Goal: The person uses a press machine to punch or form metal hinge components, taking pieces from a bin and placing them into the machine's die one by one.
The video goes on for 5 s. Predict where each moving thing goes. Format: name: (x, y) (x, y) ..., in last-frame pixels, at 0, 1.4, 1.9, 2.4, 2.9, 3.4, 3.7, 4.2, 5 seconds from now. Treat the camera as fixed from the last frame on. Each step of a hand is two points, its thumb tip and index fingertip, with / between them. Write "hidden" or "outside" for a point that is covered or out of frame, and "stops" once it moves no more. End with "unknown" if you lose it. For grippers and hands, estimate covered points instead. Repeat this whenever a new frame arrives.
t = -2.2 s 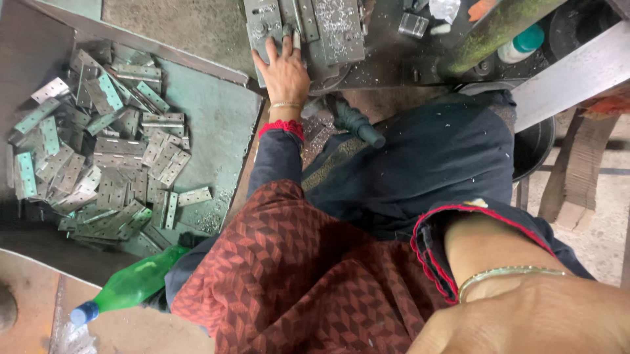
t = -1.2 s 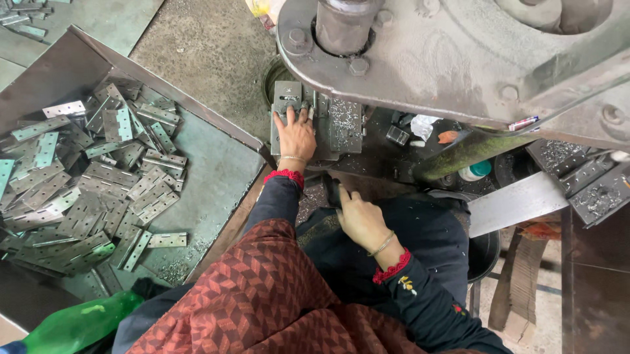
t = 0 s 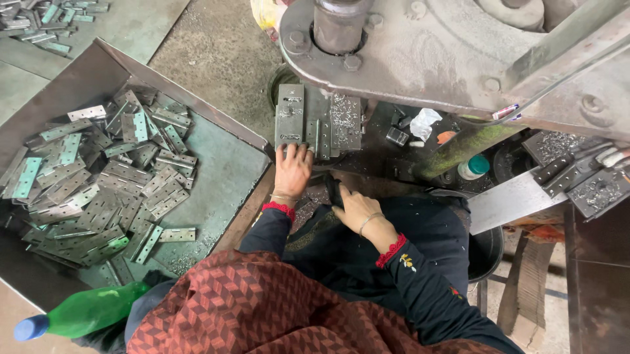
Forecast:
steel hinge with holes: (317, 138) (315, 133) (315, 124) (314, 114) (314, 108) (310, 99) (310, 97) hidden hidden
steel hinge with holes: (177, 235) (177, 235) (177, 235) (177, 235) (177, 235) (177, 235) (177, 235) (177, 235) (205, 217)
left hand: (308, 159)/(309, 147) (316, 162)/(311, 147) (315, 147)/(311, 136) (313, 136)/(311, 124) (311, 131)/(309, 121) (311, 125)/(309, 114) (310, 123)/(308, 112) (283, 140)/(273, 125) (213, 214)/(197, 206)
right hand: (334, 209)/(342, 182) (326, 163)/(322, 149) (339, 224)/(345, 193) (337, 221)/(344, 192) (335, 221)/(341, 192) (332, 215)/(339, 191) (337, 206)/(340, 182) (340, 215)/(343, 187) (339, 208)/(341, 183)

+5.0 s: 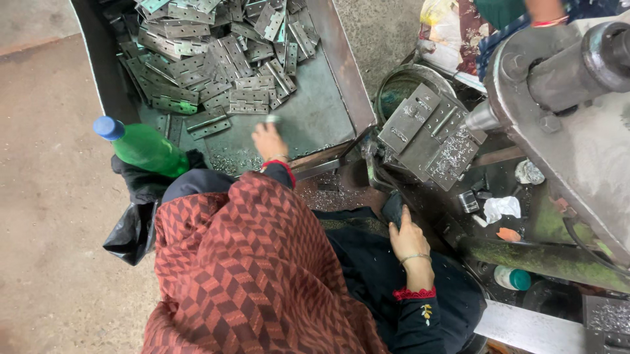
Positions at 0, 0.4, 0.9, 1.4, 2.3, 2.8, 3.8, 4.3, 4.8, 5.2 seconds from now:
black wrapped machine lever handle: (394, 208) (396, 206) (402, 207) (405, 207) (392, 209) (389, 210) (402, 206) (401, 209) (408, 224) (408, 224)
steel hinge with holes: (268, 138) (306, 136) (378, 123) (427, 148) (437, 129) (443, 122) (434, 135) (426, 152) (444, 164) (430, 143)
left hand: (274, 140)/(268, 123) (297, 139)/(303, 124) (376, 129)/(379, 110) (410, 176)/(418, 156) (419, 145)/(422, 136) (424, 139)/(428, 129) (411, 156)/(417, 144) (404, 166)/(413, 155) (416, 155)/(420, 140) (409, 167)/(418, 151)
right hand: (391, 223)/(407, 204) (393, 222)/(408, 204) (392, 224)/(410, 205) (393, 226)/(412, 205) (379, 225)/(402, 207) (377, 228)/(398, 209) (389, 224)/(408, 203) (386, 224)/(407, 204) (450, 181)/(461, 174) (421, 175)/(425, 162)

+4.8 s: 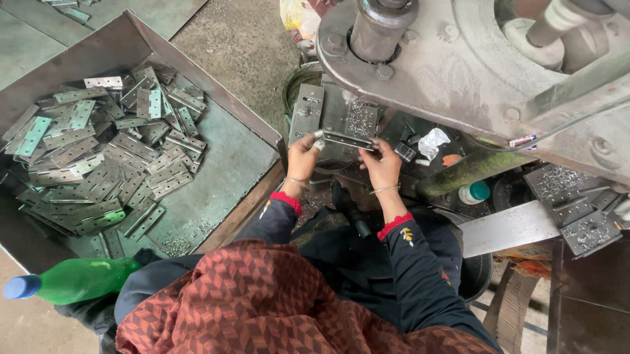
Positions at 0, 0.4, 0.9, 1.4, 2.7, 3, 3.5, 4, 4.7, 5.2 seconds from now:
black wrapped machine lever handle: (346, 205) (346, 205) (336, 194) (334, 202) (336, 189) (333, 194) (332, 204) (330, 193) stops
steel hinge with holes: (348, 141) (328, 130) (331, 124) (328, 124) (333, 105) (332, 98) (335, 99) hidden hidden hidden
steel hinge with holes: (168, 180) (168, 180) (168, 180) (168, 180) (168, 180) (168, 180) (168, 180) (168, 180) (178, 181) (225, 184)
left hand: (322, 146)/(320, 132) (326, 158)/(325, 141) (326, 145)/(325, 138) (327, 147)/(322, 143) (329, 132)/(327, 123) (329, 127)/(327, 116) (330, 125)/(329, 113) (252, 140)/(246, 127) (184, 185)/(175, 171) (226, 193)/(215, 180)
right hand: (361, 151)/(366, 140) (338, 159)/(334, 147) (338, 214)/(349, 188) (337, 224)/(347, 196) (341, 210)/(348, 185) (338, 213)/(346, 188) (336, 225)/(344, 198) (336, 205)/(341, 184) stops

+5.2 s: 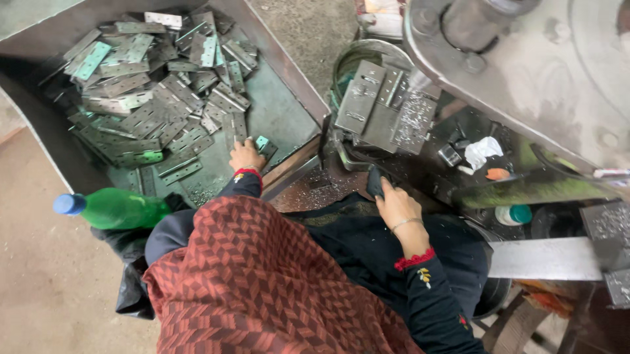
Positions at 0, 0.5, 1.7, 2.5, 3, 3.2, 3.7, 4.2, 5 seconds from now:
black wrapped machine lever handle: (376, 183) (370, 181) (380, 182) (403, 177) (400, 179) (396, 181) (388, 185) (387, 183) (375, 184)
steel hinge with holes: (262, 148) (264, 149) (379, 135) stops
left hand: (260, 157)/(252, 141) (260, 146)/(254, 131) (290, 210)/(284, 184) (119, 206)/(118, 203) (176, 211)/(170, 211) (187, 207)/(181, 207) (196, 214)/(193, 214) (199, 229)/(198, 228) (83, 218)/(91, 209)
right hand: (377, 198)/(384, 178) (379, 199)/(385, 179) (378, 202)/(386, 181) (393, 199)/(399, 177) (392, 203)/(397, 179) (390, 205)/(395, 181) (383, 211)/(387, 187) (379, 207)/(383, 184) (369, 208)/(378, 185)

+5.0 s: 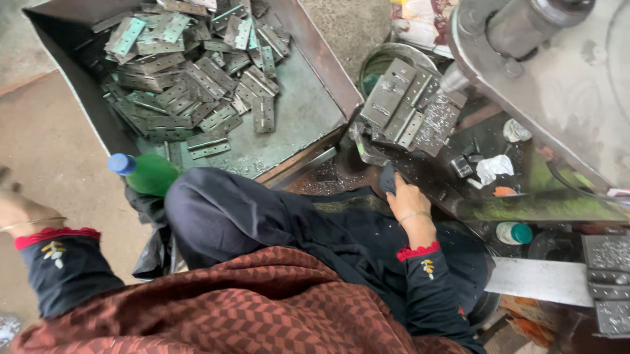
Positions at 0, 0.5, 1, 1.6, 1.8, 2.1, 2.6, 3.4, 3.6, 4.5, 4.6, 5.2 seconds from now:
black wrapped machine lever handle: (389, 180) (378, 176) (381, 185) (381, 185) (381, 185) (381, 185) (381, 185) (370, 198) (374, 192) (364, 194) (371, 189) (370, 195)
steel hinge with holes: (408, 122) (408, 122) (404, 116) (414, 118) (411, 121) (411, 120) (407, 116) (407, 104) (408, 107) (409, 98) (409, 96) (413, 103)
left hand: (122, 168)/(128, 162) (370, 131)/(375, 112) (387, 133)/(388, 122) (394, 135)/(396, 125) (393, 136)/(396, 125) (390, 137)/(392, 127) (388, 134)/(390, 125) (391, 131)/(388, 124) (392, 127)/(391, 118) (395, 113)/(397, 104) (393, 117)/(397, 105) (398, 122)/(404, 106)
right hand: (388, 194)/(398, 173) (382, 190)/(394, 169) (378, 207)/(381, 177) (341, 277)/(319, 258) (341, 227)/(338, 210) (257, 220)/(254, 204) (369, 350)/(353, 335) (369, 212)/(386, 185) (374, 207)/(394, 180) (365, 207)/(384, 187) (370, 202)/(390, 180) (371, 208)/(389, 188)

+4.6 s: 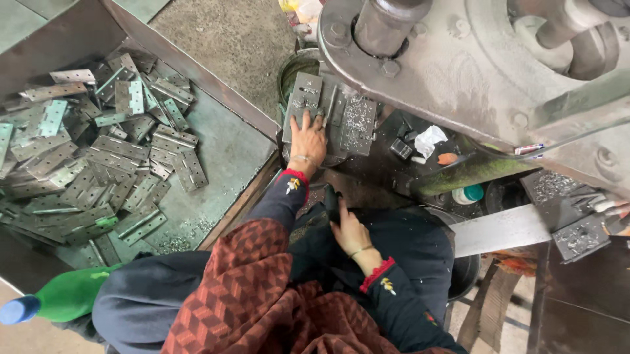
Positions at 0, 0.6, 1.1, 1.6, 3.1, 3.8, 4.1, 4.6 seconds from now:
black wrapped machine lever handle: (332, 203) (334, 209) (340, 186) (340, 192) (343, 189) (336, 200) (337, 202) (339, 207)
steel hinge with holes: (331, 106) (338, 111) (340, 123) (342, 114) (337, 127) (335, 117) stops
left hand: (323, 133)/(323, 118) (331, 134)/(330, 116) (326, 140)/(327, 130) (335, 134)/(333, 119) (327, 150)/(328, 133) (330, 140)/(327, 131) (330, 138)/(327, 131) (329, 136)/(327, 124)
right hand: (332, 222)/(343, 194) (335, 227)/(346, 200) (345, 209)/(354, 180) (345, 214)/(353, 185) (345, 188)/(347, 166) (338, 223)/(346, 195) stops

